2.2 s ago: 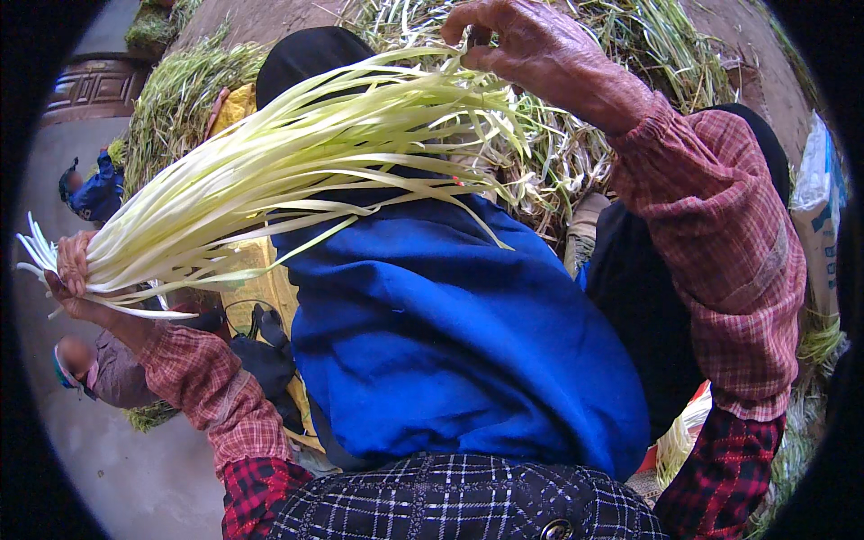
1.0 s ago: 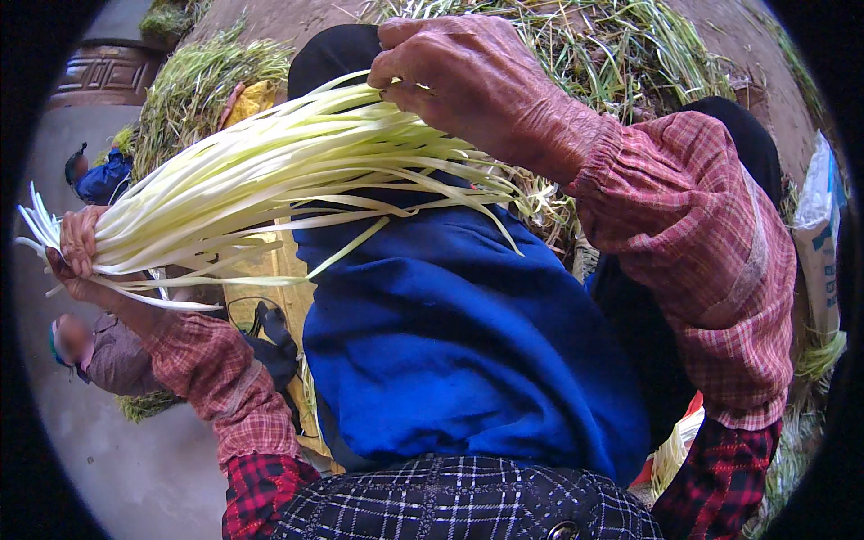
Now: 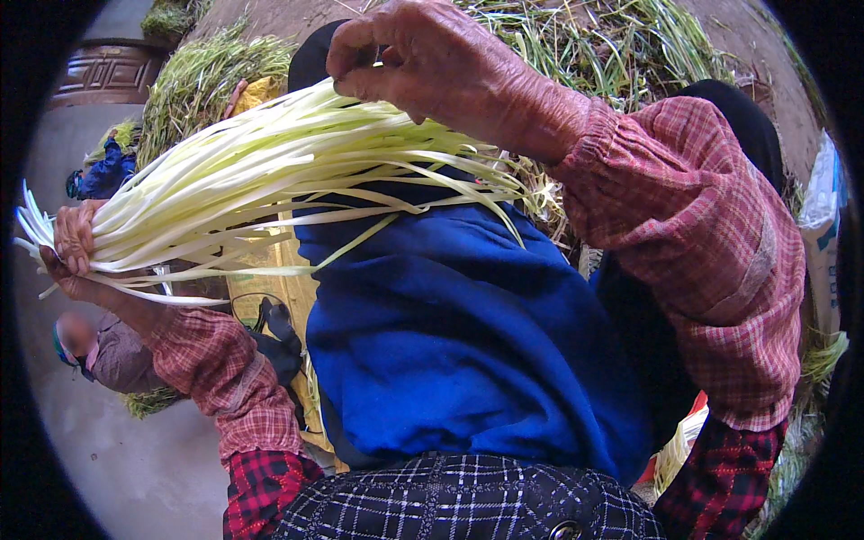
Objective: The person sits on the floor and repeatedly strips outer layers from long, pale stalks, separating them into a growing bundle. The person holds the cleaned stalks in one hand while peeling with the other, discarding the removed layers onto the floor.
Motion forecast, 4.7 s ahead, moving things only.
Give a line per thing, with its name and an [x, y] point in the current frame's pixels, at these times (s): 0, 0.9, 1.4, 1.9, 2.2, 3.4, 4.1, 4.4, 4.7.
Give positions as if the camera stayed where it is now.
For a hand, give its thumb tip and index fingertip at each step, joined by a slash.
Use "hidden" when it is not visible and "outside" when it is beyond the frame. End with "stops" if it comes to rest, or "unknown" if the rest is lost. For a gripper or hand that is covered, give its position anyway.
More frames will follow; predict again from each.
bundle of pale yellow-green stalks: [246, 167] [248, 163] [270, 155] [273, 156] [270, 158] [280, 164] [279, 160] [277, 158] [275, 153]
left hand: [50, 251]/[64, 265] [42, 255]/[56, 263] [47, 246]/[58, 263] [62, 235]/[71, 257] stops
right hand: [356, 81]/[356, 77] [355, 91]/[360, 85] [461, 55]/[465, 48] [591, 47]/[594, 42] [602, 55]/[603, 47] [415, 122]/[417, 105] [434, 106]/[431, 109] [433, 106]/[429, 103] [438, 94]/[443, 97]

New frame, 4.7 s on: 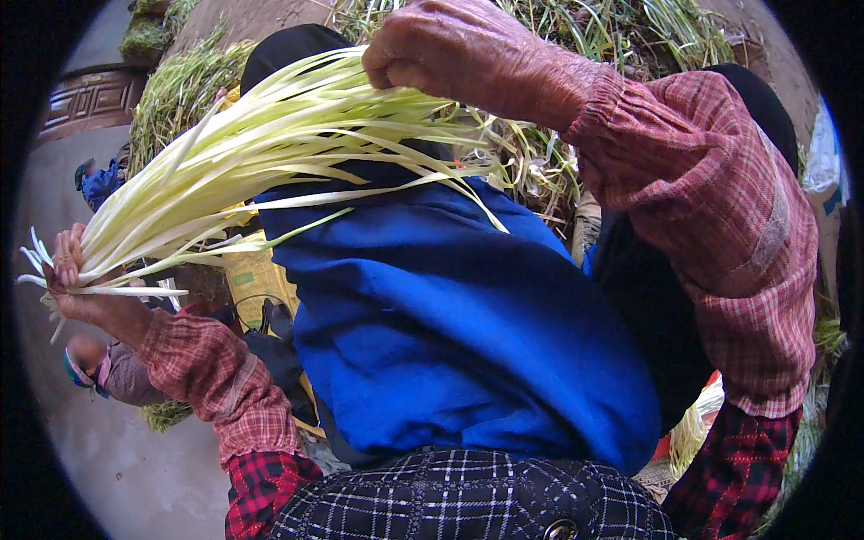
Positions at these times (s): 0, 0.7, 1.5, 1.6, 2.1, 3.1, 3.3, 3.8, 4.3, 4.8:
bundle of pale yellow-green stalks: [240, 154] [253, 145] [249, 156] [243, 163] [254, 146] [260, 148] [253, 157] [257, 157] [258, 156] [249, 163]
left hand: [54, 267]/[63, 287] [66, 261]/[77, 274] [71, 274]/[81, 288] [71, 271]/[82, 285] [68, 263]/[80, 279] [70, 269]/[82, 284] [73, 263]/[85, 280] [71, 262]/[85, 279] [75, 260]/[86, 276] [69, 268]/[81, 283]
right hand: [395, 68]/[403, 72] [506, 22]/[506, 13] [448, 94]/[431, 97] [448, 89]/[425, 90] [407, 98]/[413, 90] [481, 71]/[489, 72] [525, 45]/[534, 48] [460, 78]/[470, 63] [483, 45]/[481, 39] [448, 60]/[446, 56]

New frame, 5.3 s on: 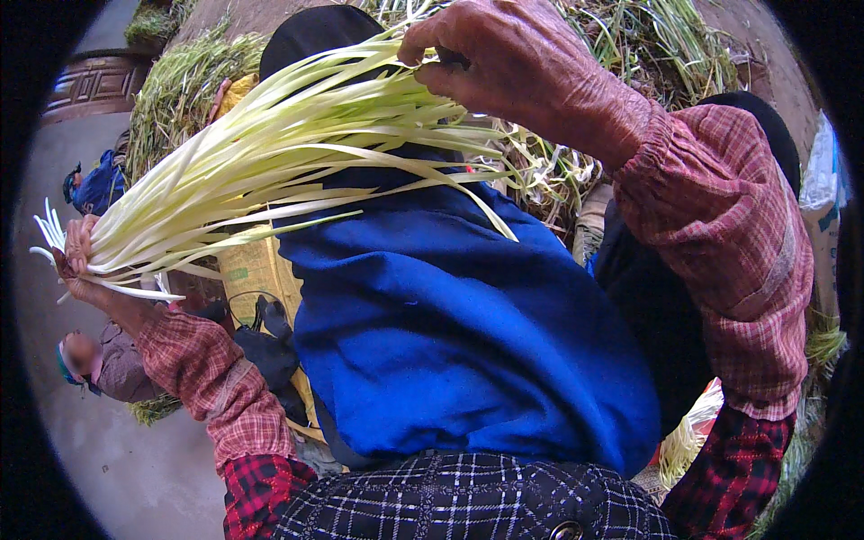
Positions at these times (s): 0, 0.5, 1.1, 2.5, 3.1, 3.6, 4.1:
bundle of pale yellow-green stalks: [248, 148] [245, 151] [246, 152] [257, 164] [258, 153] [269, 143] [257, 152]
left hand: [58, 251]/[71, 271] [54, 268]/[64, 279] [51, 259]/[65, 275] [54, 262]/[66, 276] [68, 258]/[81, 274] [75, 258]/[87, 274] [82, 254]/[94, 268]
right hand: [440, 72]/[432, 64] [405, 74]/[413, 73] [522, 48]/[531, 42] unknown

